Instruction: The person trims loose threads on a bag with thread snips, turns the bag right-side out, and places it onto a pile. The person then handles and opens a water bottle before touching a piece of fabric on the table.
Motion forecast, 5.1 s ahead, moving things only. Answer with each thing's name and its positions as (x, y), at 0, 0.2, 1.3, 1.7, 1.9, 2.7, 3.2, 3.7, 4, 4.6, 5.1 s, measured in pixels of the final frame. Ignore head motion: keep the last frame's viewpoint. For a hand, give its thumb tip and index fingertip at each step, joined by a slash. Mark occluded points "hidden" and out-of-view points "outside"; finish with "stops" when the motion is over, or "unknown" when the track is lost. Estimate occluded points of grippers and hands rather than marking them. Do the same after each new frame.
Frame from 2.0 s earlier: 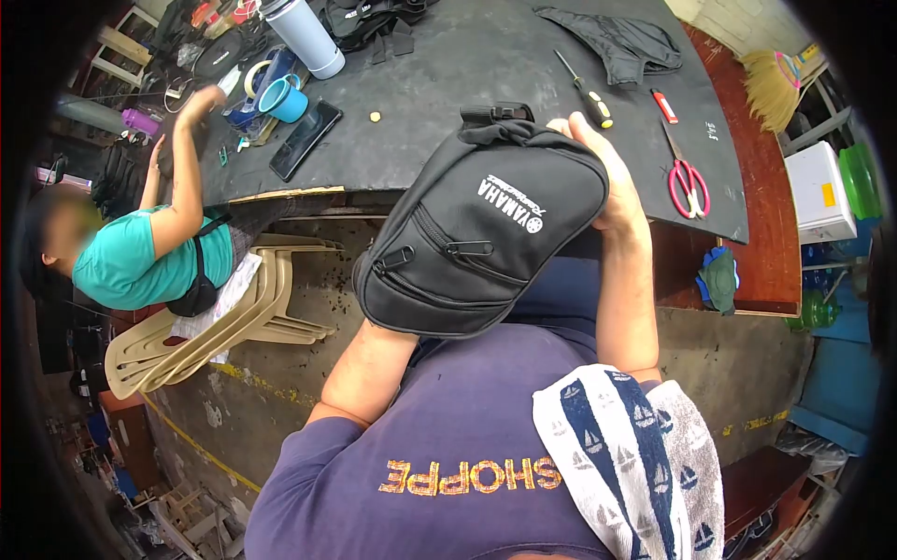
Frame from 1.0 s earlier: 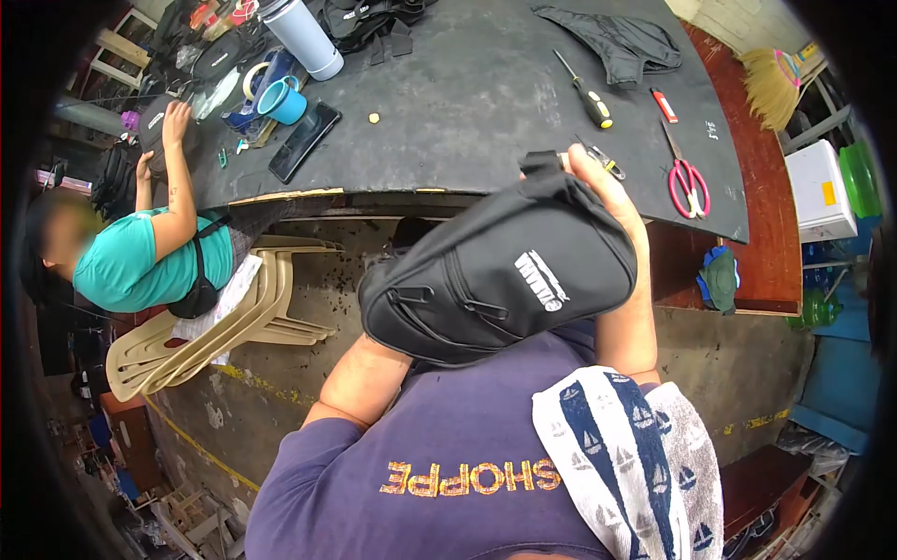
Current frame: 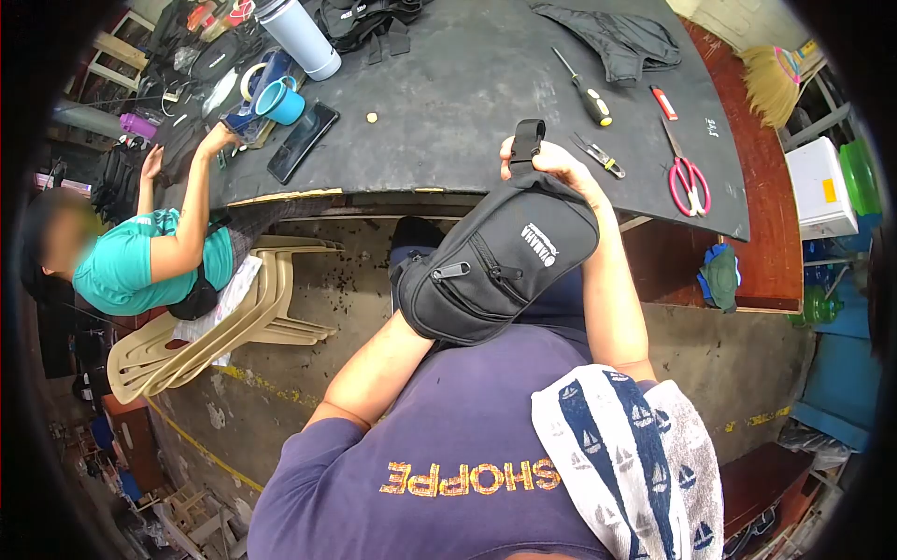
black Yamaha bag: (496, 259) (499, 256) (465, 229) (465, 229) (465, 229) (466, 229) (459, 161) (420, 156) (437, 168) (452, 161) (445, 179)
right hand: (535, 155)/(504, 154) (539, 155)/(511, 151) (575, 144)/(545, 152) (570, 132)/(542, 143) (576, 125)/(517, 148) (584, 124)/(564, 157) (527, 204)/(530, 221) (557, 174)/(541, 205) (578, 151)/(555, 180) (569, 161)/(555, 166) (577, 170)/(578, 152)

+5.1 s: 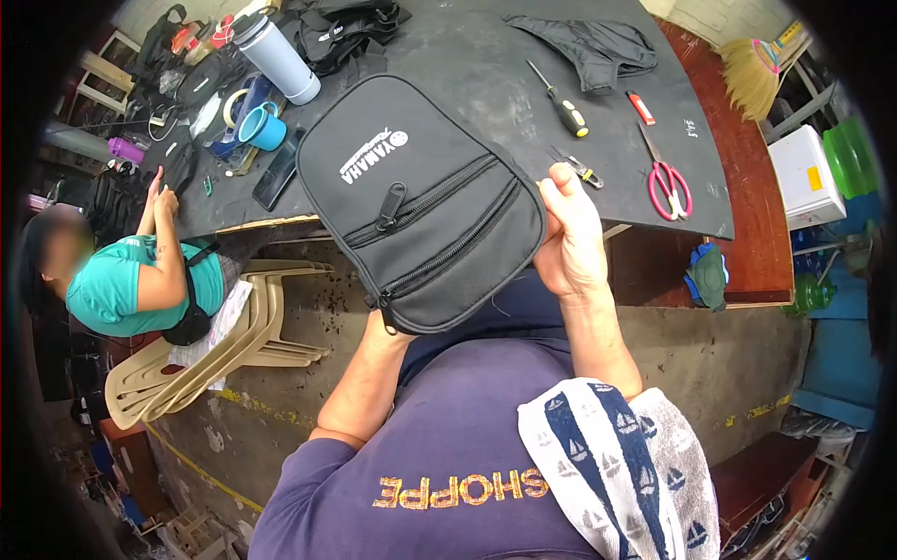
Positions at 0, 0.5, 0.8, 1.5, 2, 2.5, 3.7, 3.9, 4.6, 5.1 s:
black Yamaha bag: (419, 204) (506, 182) (473, 156) (462, 294) (454, 286) (444, 300) (465, 292) (451, 300) (421, 294) (428, 292)
left hand: (440, 284)/(438, 227) (432, 273)/(495, 216) (351, 181)/(410, 156) (453, 219)/(456, 256) (453, 229)/(441, 243) (466, 247)/(442, 254) (454, 266)/(445, 260) (445, 252)/(434, 249) (407, 266)/(398, 260) (404, 268)/(398, 262)
right hand: (549, 187)/(550, 169) (609, 171)/(608, 162) (587, 188)/(591, 181) (474, 247)/(493, 224) (479, 258)/(486, 216) (477, 270)/(466, 260) (466, 243)/(459, 254) (453, 225)/(442, 239) (420, 241)/(411, 252) (420, 246)/(412, 251)

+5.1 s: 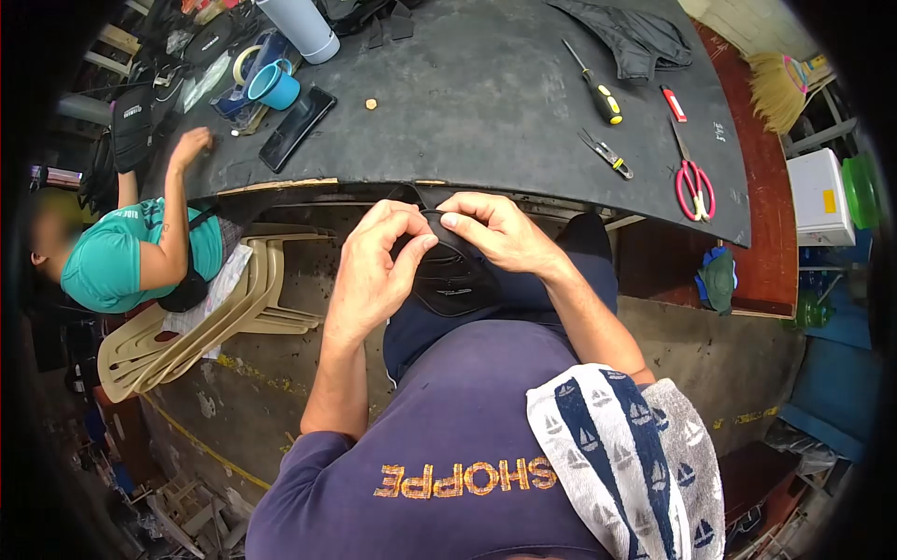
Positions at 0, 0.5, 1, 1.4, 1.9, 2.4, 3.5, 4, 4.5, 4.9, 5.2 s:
black Yamaha bag: (451, 269) (441, 258) stops
yellow and black thread snips: (607, 154) (607, 154) (607, 154) (607, 154) (607, 154) (612, 148) (523, 216) (459, 253) (455, 251) (450, 251) (446, 251)
right hand: (445, 220)/(435, 223) (445, 219)/(435, 220) (478, 200)/(473, 192) (460, 235)/(458, 229) (527, 152)/(529, 144) (606, 141)/(610, 134) (501, 221)/(506, 194) (458, 259)/(465, 244) (454, 257)/(460, 243) (455, 256)/(457, 245) (454, 259)/(455, 249)

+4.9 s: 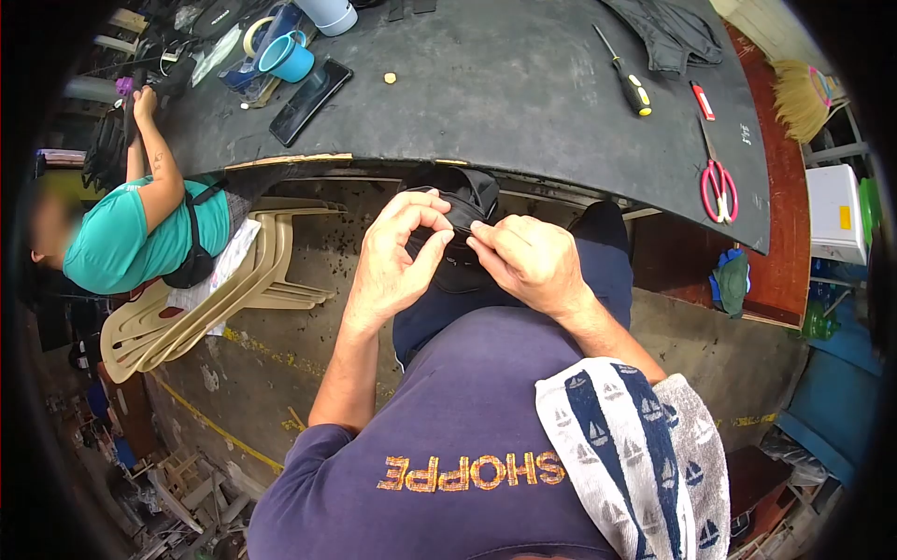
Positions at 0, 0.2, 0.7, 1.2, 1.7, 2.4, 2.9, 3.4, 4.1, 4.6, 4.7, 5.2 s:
black Yamaha bag: (460, 235) (458, 237) (459, 238) (459, 239) (460, 240) (460, 236) (536, 84) (526, 94) (547, 106) (506, 105) stops
yellow and black thread snips: (474, 237) (470, 237) (473, 239) (473, 242) (469, 243) (512, 222) (561, 109) (589, 38) (605, 37) stops
right hand: (479, 242)/(482, 232) (477, 245)/(480, 235) (476, 246)/(481, 234) (476, 248)/(480, 236) (477, 247)/(477, 237) (476, 230)/(489, 203) (592, 2)/outside (562, 36)/(573, 35) (579, 27)/(588, 28) (592, 34)/(604, 24) (588, 33)/(600, 24) (572, 46)/(578, 36)

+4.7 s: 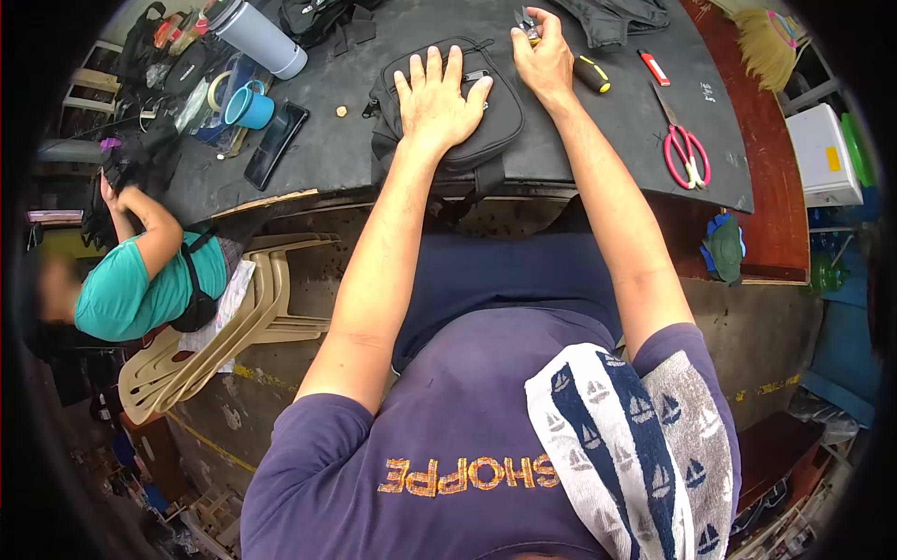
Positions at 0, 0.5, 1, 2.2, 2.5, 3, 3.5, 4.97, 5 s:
black Yamaha bag: (451, 115) (449, 113) (450, 112) (456, 91) (434, 123) (504, 140) stops
yellow and black thread snips: (527, 27) (529, 27) (515, 25) (534, 13) (499, 93) (468, 99) (464, 144) (422, 155) (421, 155)
left hand: (486, 82)/(449, 46) (486, 90)/(455, 52) (483, 92)/(457, 52) (391, 38)/(388, 48) (337, 115)/(358, 114) (414, 138)/(423, 140) (413, 147)/(415, 147) stops
right hand: (516, 26)/(528, 14) (505, 42)/(510, 31) (511, 32)/(506, 22) (530, 20)/(528, 8) (510, 93)/(503, 76) (462, 116)/(467, 93) (450, 148)/(454, 128) (435, 156)/(438, 145) (435, 156)/(437, 146)

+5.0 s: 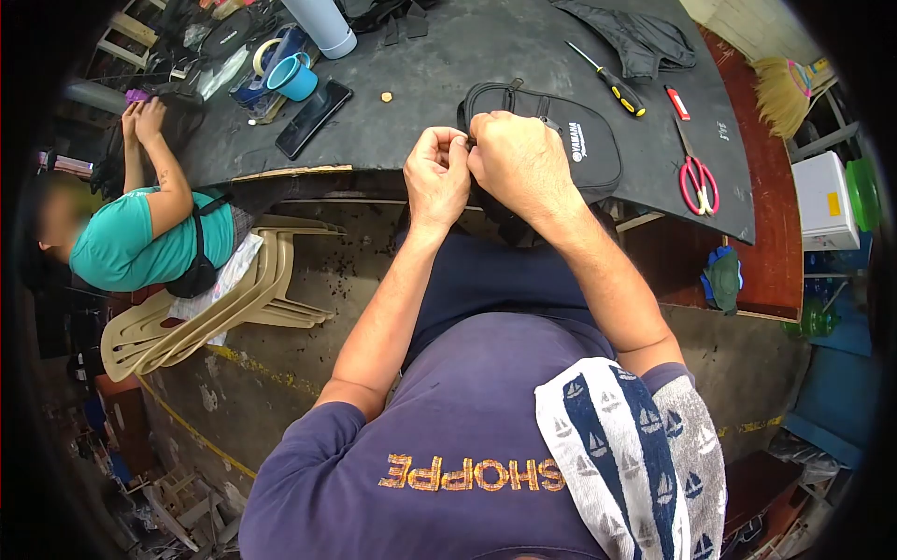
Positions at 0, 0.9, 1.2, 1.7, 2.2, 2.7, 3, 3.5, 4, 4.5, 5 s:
black Yamaha bag: (547, 143) (543, 143) (542, 144) (540, 146) (537, 149) (537, 149) (541, 147) (512, 156) (519, 159) (490, 103) (489, 125)
yellow and black thread snips: (471, 144) (488, 160) (480, 158) (491, 159) (544, 133) (639, 118) (648, 123) (642, 121) (636, 119) (629, 108) (624, 102)
left hand: (461, 136)/(462, 140) (460, 152)/(460, 154) (461, 153)/(461, 158) (453, 143)/(453, 146) (434, 120)/(439, 130) (515, 210)/(513, 178) (508, 214)/(510, 193) (433, 171)/(433, 126) (445, 184)/(465, 128) (444, 110)/(450, 98) (454, 121)/(417, 87)
right hand: (484, 147)/(487, 139) (488, 165)/(492, 152) (483, 164)/(487, 150) (485, 159)/(489, 144) (546, 123)/(530, 118) (652, 102)/(629, 93) (658, 109)/(639, 103) (652, 110)/(634, 105) (644, 109)/(628, 106) (636, 108)/(621, 109) (629, 108)/(617, 109)

